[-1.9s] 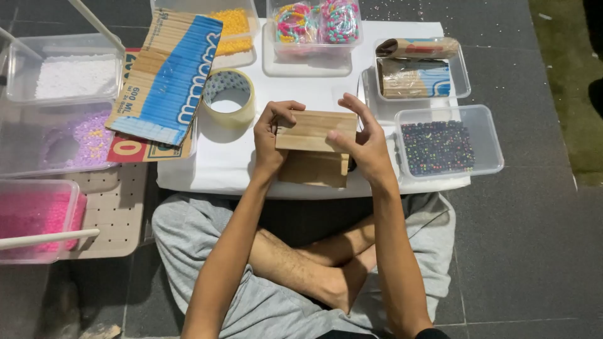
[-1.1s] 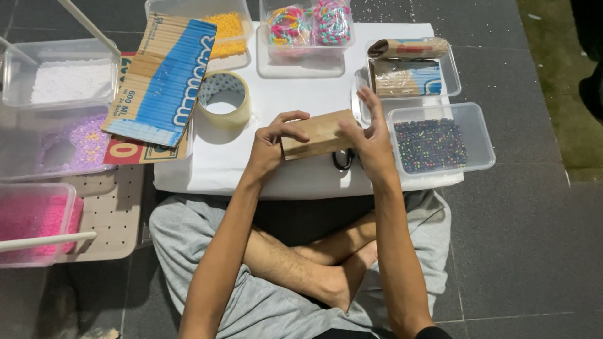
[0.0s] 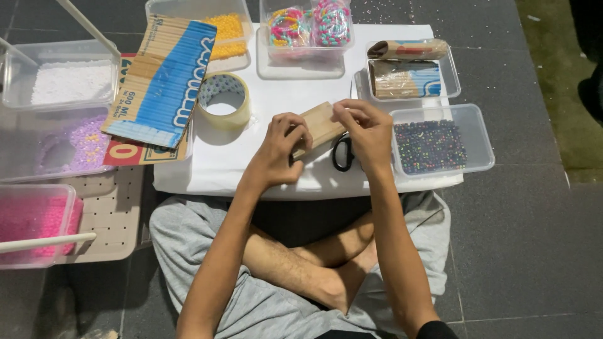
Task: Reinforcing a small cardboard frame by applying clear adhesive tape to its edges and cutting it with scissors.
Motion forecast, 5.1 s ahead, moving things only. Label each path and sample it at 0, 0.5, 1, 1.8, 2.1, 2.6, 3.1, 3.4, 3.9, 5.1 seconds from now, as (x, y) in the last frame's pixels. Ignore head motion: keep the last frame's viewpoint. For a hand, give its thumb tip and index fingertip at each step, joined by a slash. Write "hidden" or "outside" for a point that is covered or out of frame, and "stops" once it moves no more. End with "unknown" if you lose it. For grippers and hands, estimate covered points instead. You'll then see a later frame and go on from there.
folded brown cardboard packet: (317, 128) (297, 131) (301, 125) (307, 138) (307, 122) (309, 120) (308, 121) (309, 121) (315, 129) (325, 116)
left hand: (295, 162)/(305, 147) (306, 134)/(293, 111) (298, 126)/(298, 124) (297, 129)/(301, 122) (297, 115)/(300, 113) (303, 112)/(301, 115) (300, 116)/(299, 118) (301, 116)/(300, 119) (300, 113)/(299, 114) (294, 117)/(302, 108)
right hand: (333, 108)/(336, 105) (301, 112)/(304, 108) (299, 115)/(331, 72) (312, 130)/(304, 117) (304, 122)/(303, 114) (310, 116)/(309, 98) (314, 116)/(311, 93) (314, 114)/(309, 97) (305, 64)/(302, 32) (255, 65)/(251, 25)

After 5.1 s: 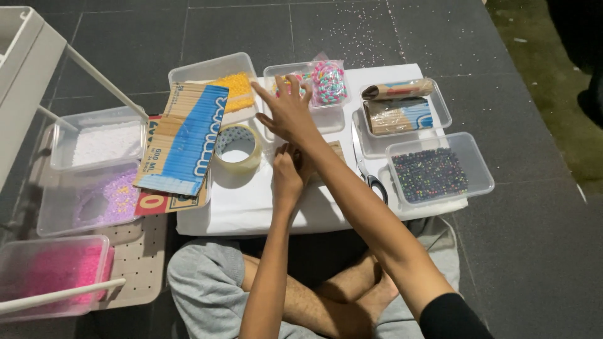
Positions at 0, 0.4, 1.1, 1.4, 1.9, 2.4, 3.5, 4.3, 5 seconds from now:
roll of clear tape: (236, 149) (236, 149) (236, 149) (236, 149) (236, 149) (236, 149) (272, 145) (278, 154) (275, 161)
clear tub of yellow beads: (221, 84) (225, 85) (233, 92) stops
left hand: (297, 162)/(304, 152) (286, 141)/(296, 141) (302, 151)/(302, 153) (303, 145)/(305, 147) (308, 146)/(306, 153) (305, 147)/(304, 134) (278, 155)/(271, 129) (288, 161)/(284, 159) (269, 133)/(271, 93)
right hand: (260, 116)/(254, 83) (256, 105)/(249, 94) (257, 108)/(257, 102) (311, 134)/(306, 123) (317, 144)/(319, 150) (323, 143)/(318, 130) (282, 165)/(283, 159) (288, 177)/(297, 176) (283, 184)/(288, 184)

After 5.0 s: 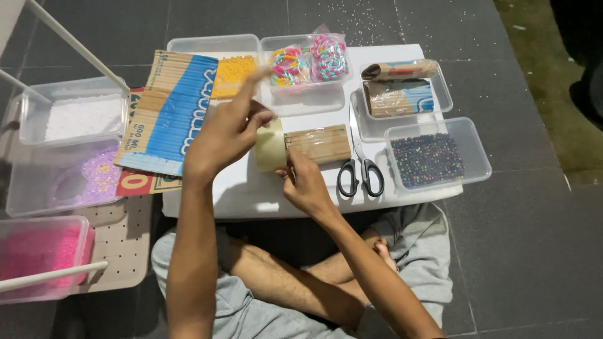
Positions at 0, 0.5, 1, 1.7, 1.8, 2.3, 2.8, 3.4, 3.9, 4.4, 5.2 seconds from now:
black-handled scissors: (358, 159) (358, 159) (358, 159) (358, 159) (368, 166) (358, 160) (352, 174) (387, 170) (360, 155) (338, 146) (330, 145)
left hand: (267, 115)/(271, 70) (266, 136)/(280, 107) (268, 127)/(260, 107) (271, 102)/(279, 90) (271, 102)/(274, 100) (274, 108)/(271, 104) (273, 109)/(270, 108) (271, 112)/(273, 111) (276, 116)/(274, 113) (277, 118)/(277, 117) (243, 140)/(235, 113)
right hand: (278, 170)/(283, 170) (281, 171)/(286, 171) (278, 172)/(286, 172) (330, 183)/(337, 167) (347, 194)/(358, 173) (346, 185)/(364, 165) (341, 199)/(359, 180) (354, 206)/(371, 168) (356, 205)/(369, 148) (339, 196)/(342, 132) (343, 165)/(336, 135)

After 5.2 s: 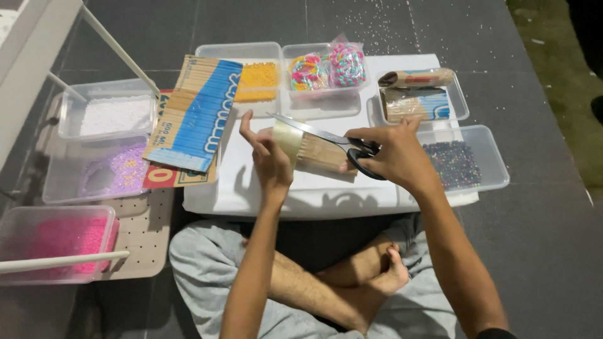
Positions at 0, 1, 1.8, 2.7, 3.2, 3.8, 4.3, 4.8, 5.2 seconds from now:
folded brown cardboard packet: (327, 153) (327, 153) (327, 153) (327, 153) (327, 153) (316, 145) stops
roll of clear tape: (283, 143) (272, 133) (240, 129) (243, 136) stops
black-handled scissors: (343, 142) (359, 183) (363, 169) (367, 160) stops
left hand: (259, 137)/(251, 112) (276, 158)/(276, 123) (276, 141)/(254, 128) (315, 128)/(312, 141) (332, 147)/(310, 152) (331, 152)/(305, 156) (324, 152)/(307, 130) stops
right hand: (354, 165)/(348, 135) (357, 211)/(365, 184) (361, 200)/(375, 174) (356, 175)/(374, 163) (332, 141)/(331, 142) (315, 132)/(318, 125) (307, 127)/(309, 124) stops

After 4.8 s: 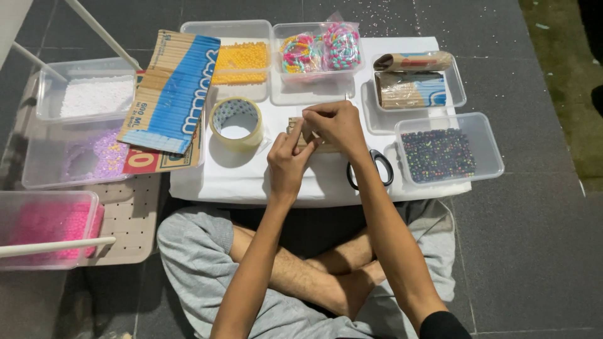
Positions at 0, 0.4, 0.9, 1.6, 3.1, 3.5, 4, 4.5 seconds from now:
roll of clear tape: (236, 123) (236, 123) (236, 123) (236, 123) (272, 125) (266, 123) (265, 123) (272, 130)
left hand: (322, 142)/(303, 120) (320, 141)/(303, 123) (314, 138)/(293, 115) (309, 145)/(299, 107) (277, 130)/(277, 130) (275, 143)/(276, 113) (266, 132)/(266, 133) (266, 101)/(277, 66)
right hand: (303, 116)/(305, 111) (301, 118)/(306, 115) (306, 117)/(299, 112) (297, 119)/(304, 118) (279, 146)/(280, 150) (271, 142)/(277, 151) (269, 146)/(274, 156) (277, 150)/(283, 155)

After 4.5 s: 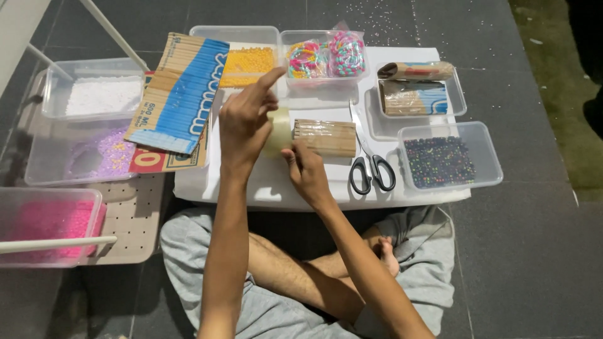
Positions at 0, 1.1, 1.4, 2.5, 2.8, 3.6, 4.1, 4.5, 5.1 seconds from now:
black-handled scissors: (367, 155) (367, 155) (367, 155) (362, 157) (368, 163) (355, 149) (331, 133) stops
left hand: (273, 103)/(285, 69) (282, 95)/(289, 95) (285, 91)/(292, 95) (293, 106)/(299, 99) (289, 105)/(289, 99) (292, 108)/(290, 101) (293, 111)/(293, 106) (278, 96)/(280, 95) (249, 91)/(250, 87)
right hand: (281, 151)/(287, 156) (282, 156)/(290, 162) (278, 158)/(286, 164) (347, 180)/(372, 160) (364, 194)/(384, 161) (350, 202)/(364, 149) (332, 185)/(339, 128) (331, 164)/(337, 118) (328, 163)/(339, 122)

